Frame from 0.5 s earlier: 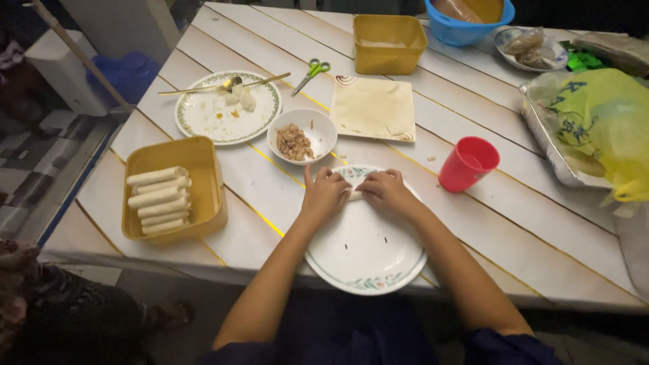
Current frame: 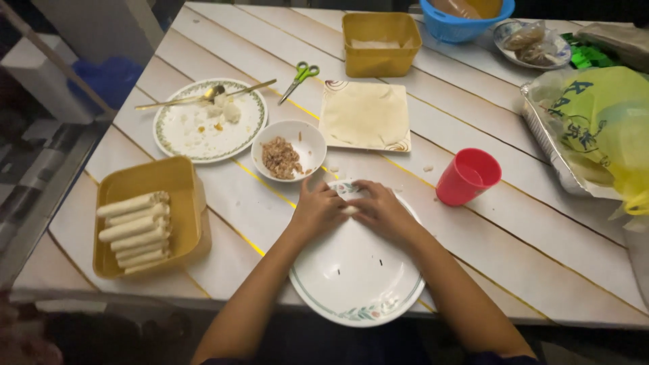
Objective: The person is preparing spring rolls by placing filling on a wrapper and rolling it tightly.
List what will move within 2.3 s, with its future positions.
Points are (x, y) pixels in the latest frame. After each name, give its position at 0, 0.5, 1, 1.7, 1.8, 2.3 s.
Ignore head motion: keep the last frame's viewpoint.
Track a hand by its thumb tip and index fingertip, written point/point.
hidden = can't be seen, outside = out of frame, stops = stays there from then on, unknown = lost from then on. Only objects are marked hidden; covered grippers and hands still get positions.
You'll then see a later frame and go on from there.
rolled spring roll: (350, 210) (350, 198) stops
left hand: (346, 216)/(346, 204) (353, 205)/(352, 189) (353, 201)/(349, 179) (352, 201)/(348, 184) (351, 201)/(347, 185) (349, 199)/(344, 190)
right hand: (356, 217)/(348, 202) (358, 206)/(357, 189) (361, 208)/(359, 192) (364, 204)/(362, 188) stops

